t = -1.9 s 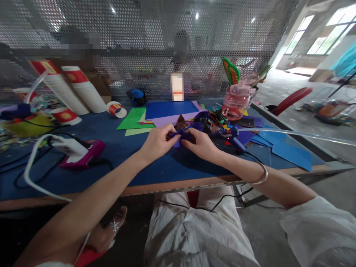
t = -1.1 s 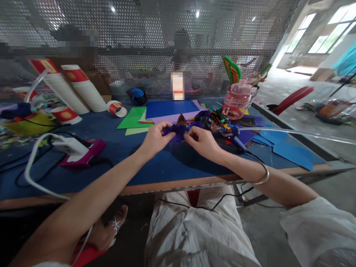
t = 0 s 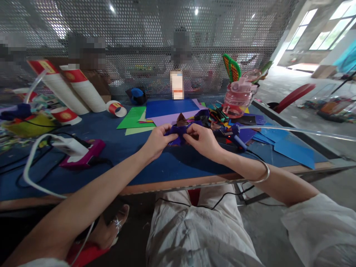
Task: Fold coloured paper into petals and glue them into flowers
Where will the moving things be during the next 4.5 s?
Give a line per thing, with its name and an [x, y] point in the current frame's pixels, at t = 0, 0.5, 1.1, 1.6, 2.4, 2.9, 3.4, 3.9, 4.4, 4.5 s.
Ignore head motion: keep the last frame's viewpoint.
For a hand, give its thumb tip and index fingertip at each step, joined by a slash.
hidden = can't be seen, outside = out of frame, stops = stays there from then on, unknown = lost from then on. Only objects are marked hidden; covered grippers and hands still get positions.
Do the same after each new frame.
purple folded paper petal: [178, 133] [179, 134] [178, 139] [177, 139] [179, 140] stops
right hand: [183, 136]/[187, 137] [185, 136]/[187, 136] [185, 139]/[187, 138] [183, 134]/[181, 130] [186, 135]/[182, 130] [187, 136]/[181, 136] [188, 136]/[183, 140] [185, 133]/[181, 134] [185, 138]/[186, 141] [186, 139]/[188, 143]

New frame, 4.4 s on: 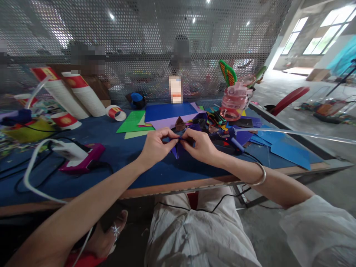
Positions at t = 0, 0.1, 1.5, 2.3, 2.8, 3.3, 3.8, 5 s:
left hand: [178, 140]/[179, 139] [179, 141]/[179, 140] [178, 134]/[176, 135] [180, 135]/[179, 133] [182, 134]/[179, 135] [180, 136]/[180, 138] [178, 140]/[180, 141] [182, 138]/[184, 138]
right hand: [183, 142]/[185, 144] [185, 142]/[187, 145] [183, 138]/[183, 136] [186, 138]/[179, 138] [185, 138]/[182, 137] [184, 139]/[186, 142] stops

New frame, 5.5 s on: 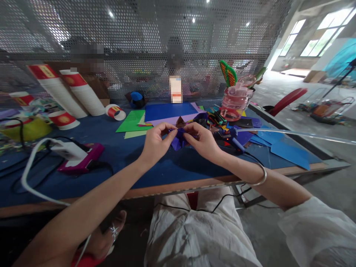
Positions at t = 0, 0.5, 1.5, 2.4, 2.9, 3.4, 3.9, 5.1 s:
purple folded paper petal: [179, 139] [179, 140] [178, 143] [179, 146] [180, 146] [183, 142] [181, 139] [180, 139]
left hand: [177, 131]/[177, 132] [178, 134]/[179, 133] [179, 137]/[179, 136] [180, 138]/[181, 140] [179, 141]/[180, 143] [181, 142]/[179, 149] [183, 137]/[181, 132] [180, 139]/[179, 144]
right hand: [183, 136]/[182, 132] [184, 137]/[182, 135] [181, 137]/[183, 138] [183, 141]/[183, 143] [185, 143]/[185, 144] [186, 141]/[186, 145] [186, 136]/[184, 135] [184, 137]/[185, 141]

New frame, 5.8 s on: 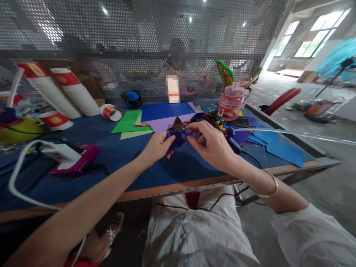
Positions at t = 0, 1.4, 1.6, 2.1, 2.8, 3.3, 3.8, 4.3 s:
purple folded paper petal: [176, 139] [170, 136] [171, 136] [172, 138] [172, 138] [171, 137] stops
blue hot glue gun: [228, 133] [199, 127] [198, 131] [196, 133] [196, 134] [197, 135] [214, 132] [230, 129]
left hand: [176, 137]/[174, 142] [169, 135]/[167, 141] [169, 135]/[167, 141] [171, 138]/[170, 143] [171, 138]/[170, 143] [170, 137]/[168, 143] [169, 133]/[166, 139] [170, 134]/[167, 140]
right hand: [191, 137]/[187, 133] [193, 134]/[194, 131] [192, 137]/[197, 137] [192, 139]/[199, 140] stops

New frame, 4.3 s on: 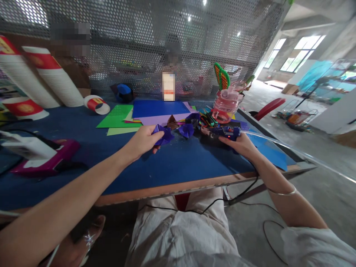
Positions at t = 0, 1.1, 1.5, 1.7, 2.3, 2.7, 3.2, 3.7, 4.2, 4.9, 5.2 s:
purple folded paper petal: [163, 135] [164, 137] [166, 137] [167, 138] [165, 137] [168, 137] [170, 138] [170, 138] [168, 143] [168, 140] [168, 136]
left hand: [163, 134]/[160, 140] [165, 135]/[161, 142] [166, 136]/[164, 141] [168, 136]/[164, 142] [168, 134]/[164, 141] [169, 136]/[166, 142] [169, 139]/[167, 145] [170, 139]/[173, 138] [166, 140]/[169, 142] [168, 141]/[171, 139] [164, 132]/[163, 132]
right hand: [218, 138]/[219, 134] [222, 147]/[224, 145] [243, 155]/[245, 155] [207, 151]/[207, 153] [176, 137]/[169, 133] [173, 134]/[173, 131] [174, 137]/[175, 139] [175, 139]/[176, 140] [174, 141]/[173, 142] [175, 141]/[171, 141] [176, 130]/[172, 134]

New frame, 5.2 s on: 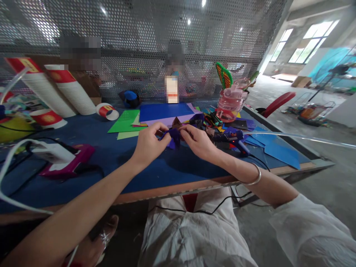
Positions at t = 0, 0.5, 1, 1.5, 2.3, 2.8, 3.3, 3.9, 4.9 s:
blue hot glue gun: [234, 137] [234, 137] [234, 137] [234, 137] [234, 137] [233, 137] [230, 127] [190, 138] [190, 138]
left hand: [169, 134]/[168, 134] [167, 139]/[166, 137] [178, 139]/[176, 137] [176, 142]/[176, 139] [177, 142]/[175, 140] [177, 140]/[175, 138] [177, 141]/[175, 139] [170, 140]/[170, 140] [170, 140]/[172, 140]
right hand: [181, 131]/[177, 135] [180, 140]/[178, 138] [182, 141]/[178, 141] [180, 140]/[177, 138] [221, 151]/[214, 148] [227, 142]/[232, 142] [222, 134]/[221, 138] [188, 143]/[193, 141] [188, 145]/[196, 144]

